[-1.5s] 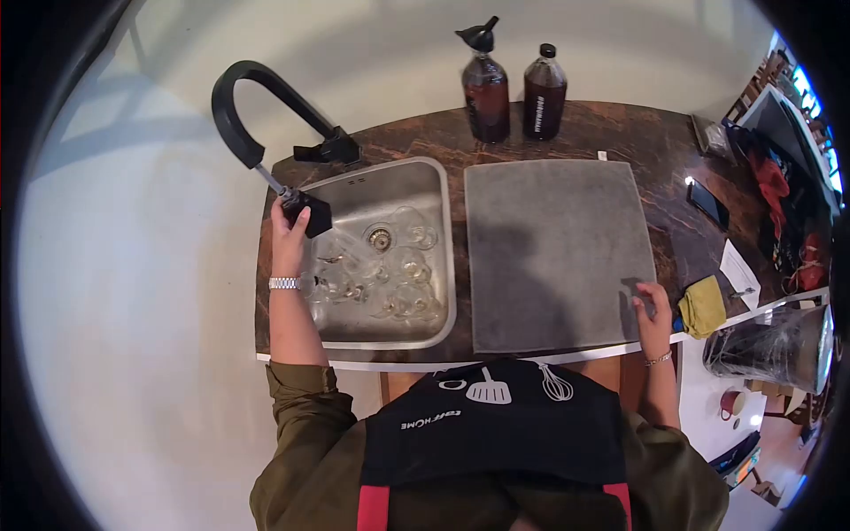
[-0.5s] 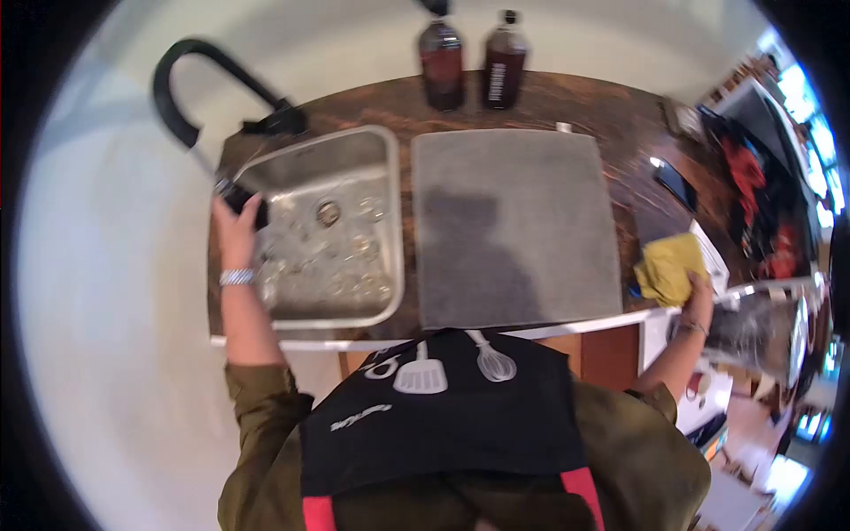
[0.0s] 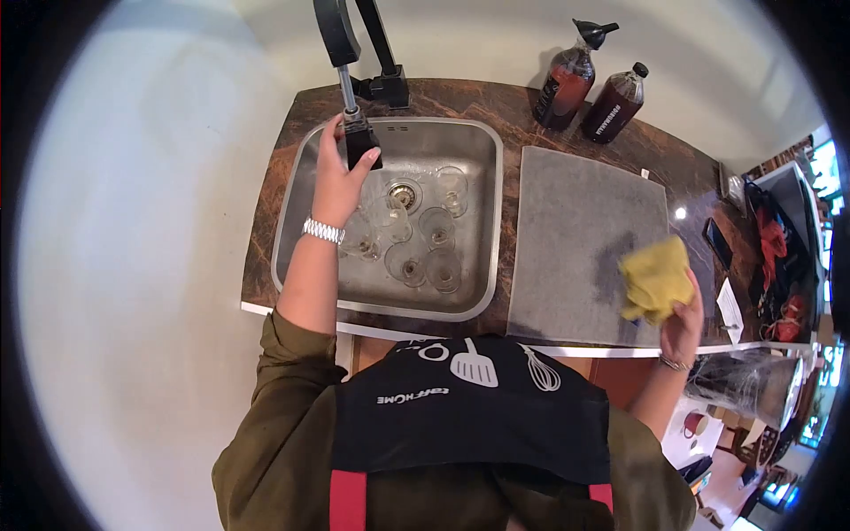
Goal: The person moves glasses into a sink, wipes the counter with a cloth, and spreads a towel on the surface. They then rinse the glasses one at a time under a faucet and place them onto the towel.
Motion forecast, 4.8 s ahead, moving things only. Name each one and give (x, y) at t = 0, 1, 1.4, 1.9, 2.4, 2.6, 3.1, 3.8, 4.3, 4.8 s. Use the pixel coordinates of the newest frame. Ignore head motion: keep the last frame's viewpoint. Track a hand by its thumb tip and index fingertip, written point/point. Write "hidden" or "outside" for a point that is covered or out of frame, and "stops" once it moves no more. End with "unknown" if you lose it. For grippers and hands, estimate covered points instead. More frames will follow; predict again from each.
yellow cloth: (655, 280) (373, 512) outside outside outside outside outside outside outside hidden
black pull-out faucet sprayer: (361, 143) (353, 164) (353, 164) (353, 164) (353, 164) (353, 164) (353, 164) (353, 164) (353, 141) (366, 179)
left hand: (375, 145)/(341, 115) outside/(360, 530) outside outside outside outside outside (352, 513)/(353, 507) (311, 352)/(311, 343) (313, 206)/(315, 194)
right hand: (678, 300)/(682, 265) (370, 474)/(356, 485) outside outside outside outside outside (403, 393)/(398, 389) (348, 163)/(369, 138) (378, 203)/(396, 168)

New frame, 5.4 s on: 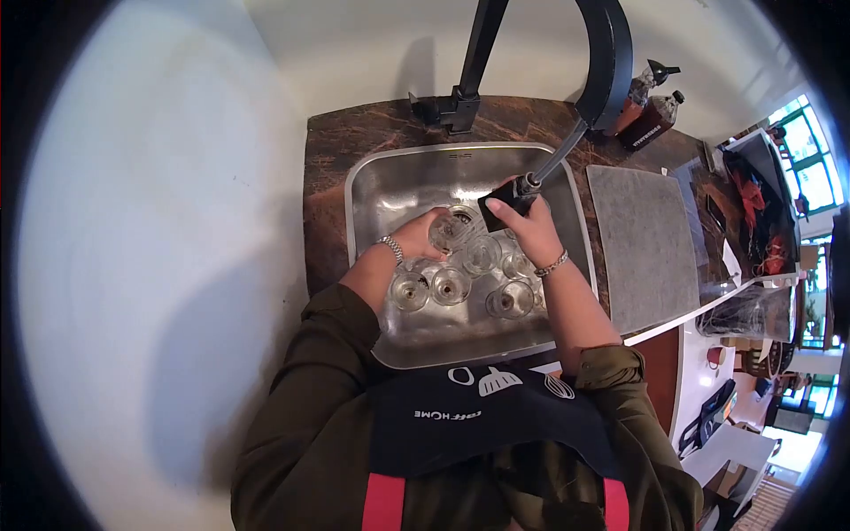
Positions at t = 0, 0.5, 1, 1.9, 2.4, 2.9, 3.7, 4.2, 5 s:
black pull-out faucet sprayer: (506, 204) (542, 222) (538, 219) (589, 236) (566, 218) (623, 240) (633, 241) (622, 230) (617, 237)
clear stemmed glass: (452, 228) (469, 221) (459, 229) (456, 228) (448, 206) (469, 220) (475, 230) (476, 225) (463, 241)
left hand: (442, 259)/(445, 209) (457, 239)/(467, 195) (450, 248)/(459, 204) (447, 194)/(451, 213) (428, 183)/(447, 195) (461, 239)/(455, 188) (455, 247)/(461, 201) (454, 242)/(463, 197) (445, 210)/(459, 228)
right hand: (488, 211)/(499, 183) (528, 227)/(537, 207) (514, 241)/(511, 213) (554, 254)/(556, 222) (530, 230)/(536, 201) (579, 256)/(582, 224) (588, 262)/(592, 229) (580, 254)/(584, 219) (575, 257)/(580, 223)

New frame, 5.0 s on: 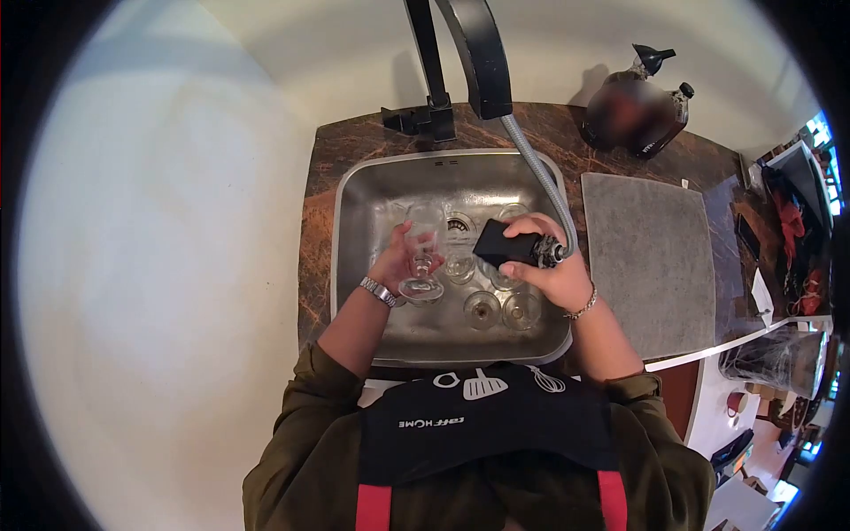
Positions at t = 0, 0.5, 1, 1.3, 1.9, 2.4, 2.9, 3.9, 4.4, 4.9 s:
black pull-out faucet sprayer: (507, 246) (493, 238) (504, 231) (508, 235) (503, 244) (507, 232) (510, 250) (511, 232) (517, 266) (518, 309)
clear stemmed glass: (424, 246) (437, 227) (436, 229) (438, 237) (442, 233) (438, 232) (412, 221) (432, 217) (427, 234) (430, 238)
left hand: (408, 216)/(430, 233) (418, 206)/(442, 210) (420, 213)/(438, 219) (445, 232)/(440, 219) (428, 247)/(430, 203) (427, 250)/(431, 204) (418, 215)/(413, 203) (426, 238)/(415, 187) (423, 248)/(424, 212) (424, 252)/(426, 214)
right hand: (503, 268)/(511, 231) (493, 261)/(501, 225) (500, 256)/(508, 220) (502, 259)/(509, 223) (503, 269)/(507, 231) (504, 258)/(512, 221) (509, 274)/(509, 238) (502, 260)/(512, 221) (517, 294)/(520, 254) (521, 328)/(517, 299)

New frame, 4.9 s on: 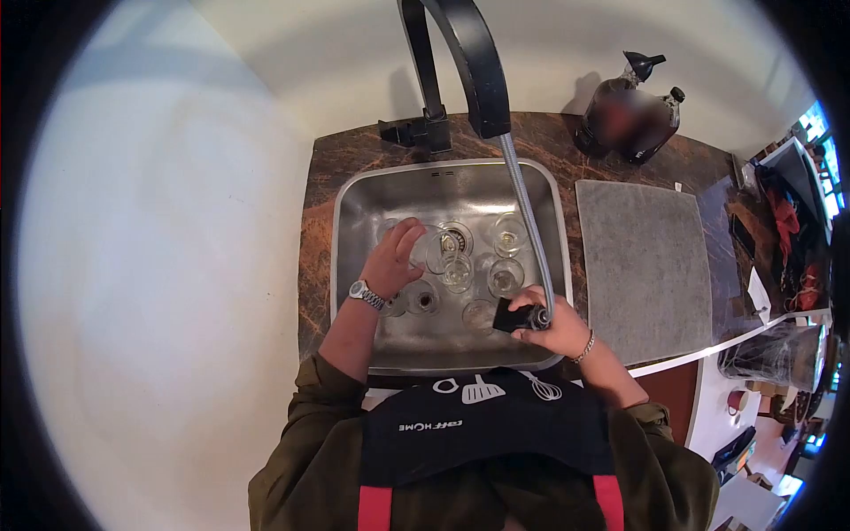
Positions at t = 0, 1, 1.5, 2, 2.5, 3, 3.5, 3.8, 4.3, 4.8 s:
black pull-out faucet sprayer: (515, 316) (506, 297) (509, 298) (526, 299) (546, 314) (543, 300) (473, 238) (467, 218) stops
clear stemmed glass: (428, 248) (436, 260) (437, 264) (419, 219) (440, 228) (401, 302) (407, 329) (407, 316) (390, 347) (395, 348)
left hand: (422, 262)/(424, 225) (421, 271)/(423, 238) (420, 275)/(424, 239) (405, 236)/(433, 202) (420, 248)/(452, 204) (391, 283)/(377, 271) (394, 315)/(383, 300) (393, 294)/(408, 291) (318, 297)/(330, 263) (444, 340)/(446, 296)
right hand: (518, 335)/(515, 307) (507, 317)/(513, 291) (508, 322)/(511, 295) (520, 322)/(524, 290) (540, 331)/(543, 300) (535, 311)/(533, 276) (471, 257)/(474, 207) (451, 355)/(463, 297) (474, 334)/(478, 322) (464, 329)/(472, 316)

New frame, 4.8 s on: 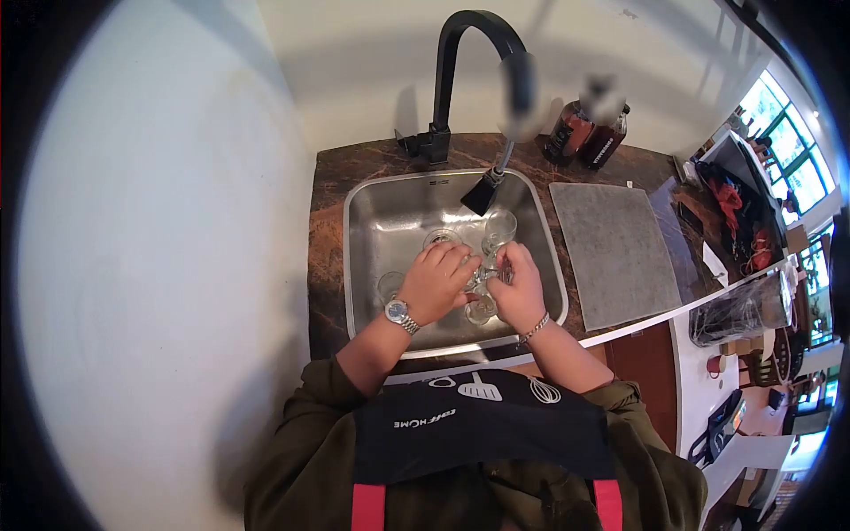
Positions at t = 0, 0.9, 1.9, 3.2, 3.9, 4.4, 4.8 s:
black pull-out faucet sprayer: (479, 195) (479, 195) (479, 195) (479, 195) (459, 182) (460, 187) (481, 195)
clear stemmed glass: (467, 269) (471, 277) (601, 190) (576, 184) stops
clear stemmed glass: (499, 230) (499, 230) (499, 230) (463, 267) (411, 247) (418, 252) (413, 244)
left hand: (476, 296)/(480, 251) (401, 285)/(392, 270) (446, 338)/(433, 331) (419, 248)/(430, 250) (383, 261)/(386, 266) (377, 258)/(375, 255) (391, 242)/(395, 225)
right hand: (499, 276)/(506, 261) (500, 293)/(506, 281) (600, 188)/(588, 160) (477, 270)/(486, 230) (461, 178)/(465, 164) (462, 177)/(464, 169) (477, 194)/(481, 180)

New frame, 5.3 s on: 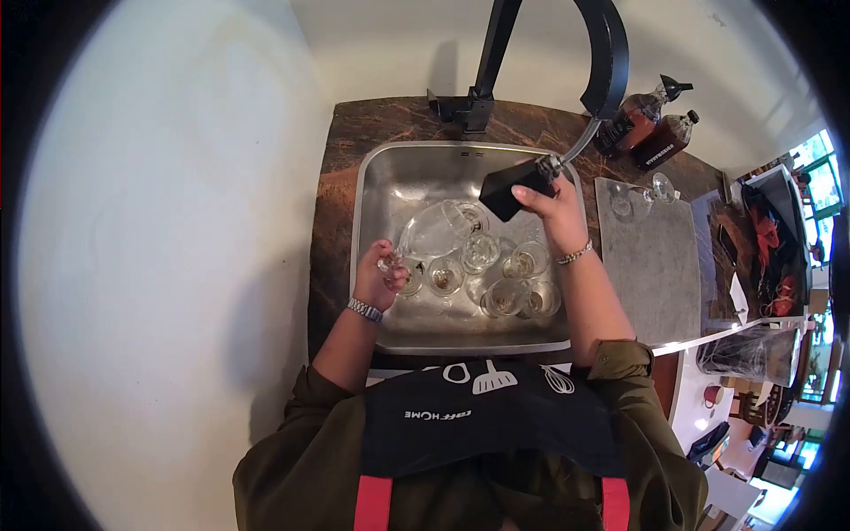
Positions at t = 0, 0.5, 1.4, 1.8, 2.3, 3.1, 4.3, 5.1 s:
black pull-out faucet sprayer: (514, 189) (498, 199) (521, 196) (512, 202) (512, 197) (513, 201) (534, 184) (534, 184)
clear stemmed glass: (432, 232) (438, 223) (446, 231) (447, 240) (450, 245) (451, 242) (451, 254) (566, 269)
left hand: (387, 244)/(384, 243) (407, 245)/(410, 241) (400, 238)/(403, 232) (402, 243)/(407, 234) (399, 239)/(402, 230) (398, 234)/(399, 231) (445, 264)/(460, 240) (628, 318)/(594, 252)
right hand: (515, 187)/(520, 166) (498, 202)/(502, 179) (521, 201)/(525, 177) (510, 203)/(509, 178) (512, 199)/(514, 176) (514, 203)/(520, 177) (566, 237)/(582, 203) (582, 298)/(580, 252)

